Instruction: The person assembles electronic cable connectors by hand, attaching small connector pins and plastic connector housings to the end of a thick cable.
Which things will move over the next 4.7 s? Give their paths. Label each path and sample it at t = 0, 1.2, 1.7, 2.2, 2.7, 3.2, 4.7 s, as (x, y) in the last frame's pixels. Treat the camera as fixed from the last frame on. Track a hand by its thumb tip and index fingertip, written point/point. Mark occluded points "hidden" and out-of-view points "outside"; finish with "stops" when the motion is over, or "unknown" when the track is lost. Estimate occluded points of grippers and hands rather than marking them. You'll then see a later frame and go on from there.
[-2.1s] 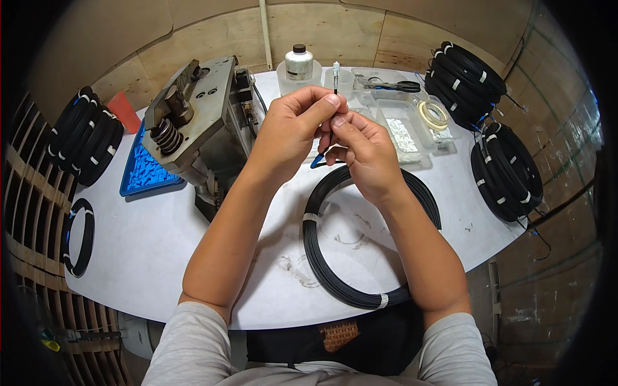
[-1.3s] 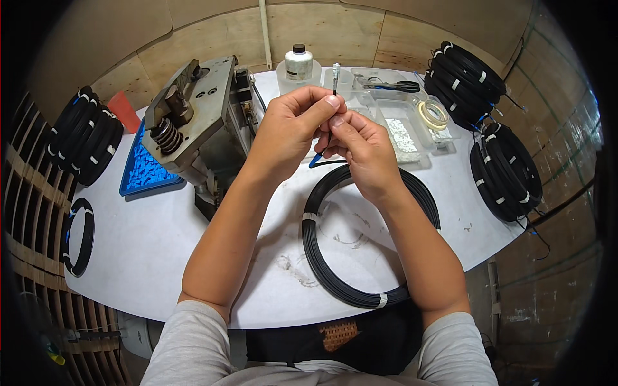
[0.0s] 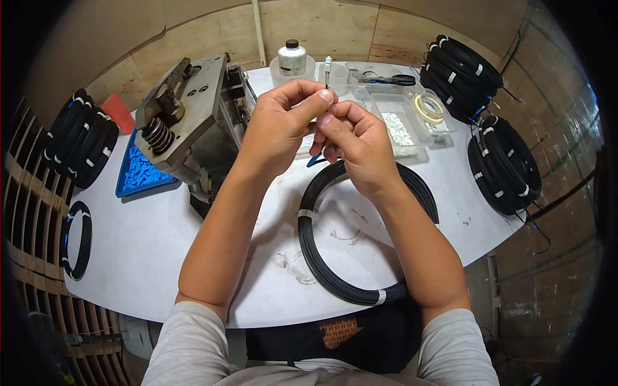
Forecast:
left hand: (325, 89)/(330, 97) (329, 91)/(329, 95) (325, 96)/(327, 98) (333, 96)/(330, 100) (340, 98)/(333, 101) (337, 97)/(336, 102) (334, 94)/(333, 103)

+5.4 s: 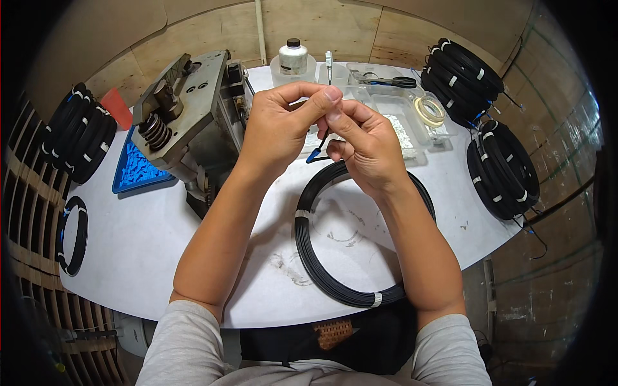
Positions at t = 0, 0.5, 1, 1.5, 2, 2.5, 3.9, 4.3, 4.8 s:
black coiled cable with white connector tip: (329, 75) (329, 76) (330, 76) (329, 77) (328, 78) (328, 79) (322, 95) (336, 92) (352, 96)
left hand: (334, 92)/(340, 99) (334, 93)/(338, 99) (334, 93)/(338, 101) (332, 95)/(338, 102) (335, 95)/(337, 103) (328, 93)/(337, 100) (308, 76)/(325, 77) (317, 71)/(309, 107) (157, 42)/(157, 46)
right hand: (334, 109)/(322, 114) (333, 108)/(320, 116) (331, 109)/(319, 116) (332, 110)/(320, 118) (333, 110)/(321, 119) (333, 107)/(323, 118) (324, 120)/(323, 131) (332, 114)/(331, 125) (346, 112)/(345, 120)

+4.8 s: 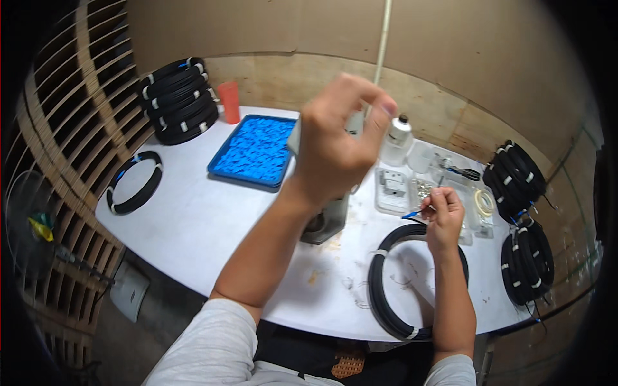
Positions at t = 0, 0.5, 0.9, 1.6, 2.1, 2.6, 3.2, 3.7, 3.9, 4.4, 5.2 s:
black coiled cable with white connector tip: (441, 179) (436, 176) (433, 178) (435, 179) (430, 179) (428, 181) (422, 181) (418, 186) (419, 184) (423, 182) (429, 176)
small blue plastic connector housing: hidden hidden hidden hidden hidden hidden (240, 142) (292, 54) (348, 53) (422, 142) (427, 163)
left hand: (384, 107)/(379, 107) (246, 120)/(246, 117) (243, 156)/(242, 149) (245, 154)/(245, 147) (245, 151)/(247, 143) (246, 152)/(248, 144) (244, 139)/(242, 135) (293, 62)/(288, 46) (349, 66)/(345, 42) (420, 147)/(419, 128) (426, 160)/(429, 151)
right hand: (435, 188)/(432, 194) (430, 189)/(427, 195) (427, 190)/(424, 195) (429, 191)/(426, 195) (425, 192)/(422, 197) (422, 193)/(419, 196) (415, 195)/(414, 200) (412, 196)/(411, 196) (413, 194)/(413, 195) (415, 191)/(416, 193) (424, 189)/(423, 192)

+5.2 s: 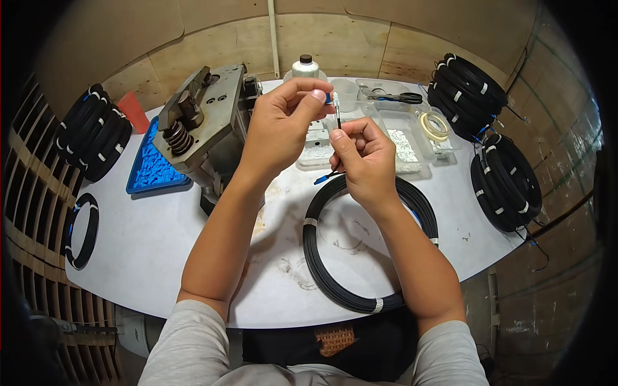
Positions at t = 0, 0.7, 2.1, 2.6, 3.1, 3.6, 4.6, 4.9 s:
left hand: (322, 95)/(327, 83) (328, 100)/(330, 84) (332, 103)/(337, 89) stops

